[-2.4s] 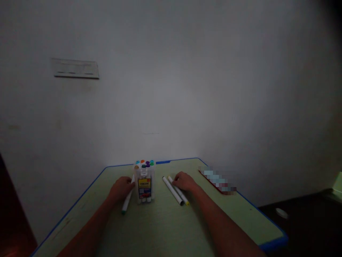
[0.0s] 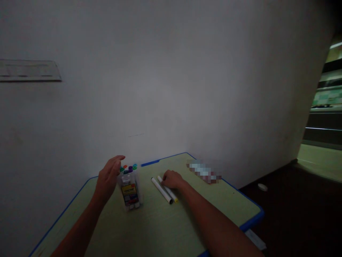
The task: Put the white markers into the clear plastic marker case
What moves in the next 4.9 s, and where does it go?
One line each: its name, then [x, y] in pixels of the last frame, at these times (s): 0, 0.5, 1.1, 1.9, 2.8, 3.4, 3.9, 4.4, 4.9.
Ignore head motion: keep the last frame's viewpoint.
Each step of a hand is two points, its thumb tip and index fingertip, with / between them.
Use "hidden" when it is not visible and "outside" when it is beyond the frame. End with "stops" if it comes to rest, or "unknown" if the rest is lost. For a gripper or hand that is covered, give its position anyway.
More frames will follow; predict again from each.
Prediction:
left hand: [119, 163]/[125, 160] [121, 175]/[123, 169] stops

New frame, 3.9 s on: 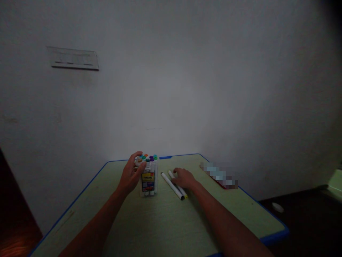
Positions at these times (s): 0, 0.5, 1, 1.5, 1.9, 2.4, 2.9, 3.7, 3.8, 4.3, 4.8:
white marker with black caps: [173, 186] [173, 186] [173, 186] [173, 186] [173, 186] [172, 182] [172, 174] [171, 191] stops
white marker with yellow caps: [178, 185] [178, 185] [178, 185] [178, 185] [178, 185] [178, 185] [178, 185] [180, 184] [181, 184] [170, 140] [155, 139]
right hand: [174, 180]/[174, 173] [175, 182]/[175, 176] [175, 181]/[175, 178] [173, 177]/[171, 174] [169, 181]/[171, 182] [167, 178]/[170, 179] [169, 167]/[169, 161] [176, 180]/[177, 177] [178, 182]/[178, 180] [167, 137]/[177, 121] [149, 137]/[156, 120]

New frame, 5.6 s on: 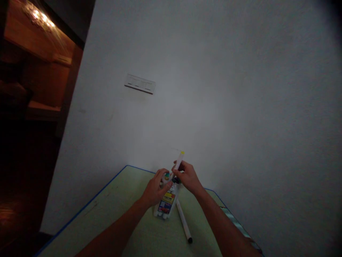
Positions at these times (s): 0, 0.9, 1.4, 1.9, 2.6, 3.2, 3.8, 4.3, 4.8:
white marker with black caps: [184, 221] [184, 221] [184, 221] [184, 221] [184, 221] [184, 221] [186, 221] [194, 159] [177, 172]
white marker with yellow caps: [177, 166] [184, 172] [176, 169] [177, 174] [185, 166] [197, 234] stops
right hand: [172, 170]/[173, 164] [194, 171]/[192, 169] [180, 162]/[178, 161] [180, 169]/[181, 166] [192, 155]/[193, 155] [191, 208]/[188, 208] [179, 207]/[177, 201] [199, 153]/[207, 143] [178, 170]/[178, 160]

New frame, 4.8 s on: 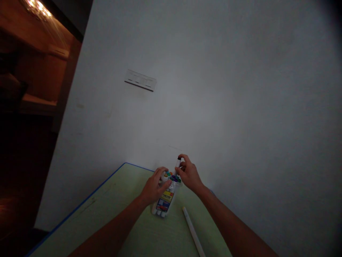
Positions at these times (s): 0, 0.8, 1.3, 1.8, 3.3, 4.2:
white marker with yellow caps: [193, 232] [193, 232] [193, 232] hidden [174, 165] [178, 177]
right hand: [177, 168]/[177, 158] [175, 173]/[175, 173] [186, 176]/[184, 177] unknown

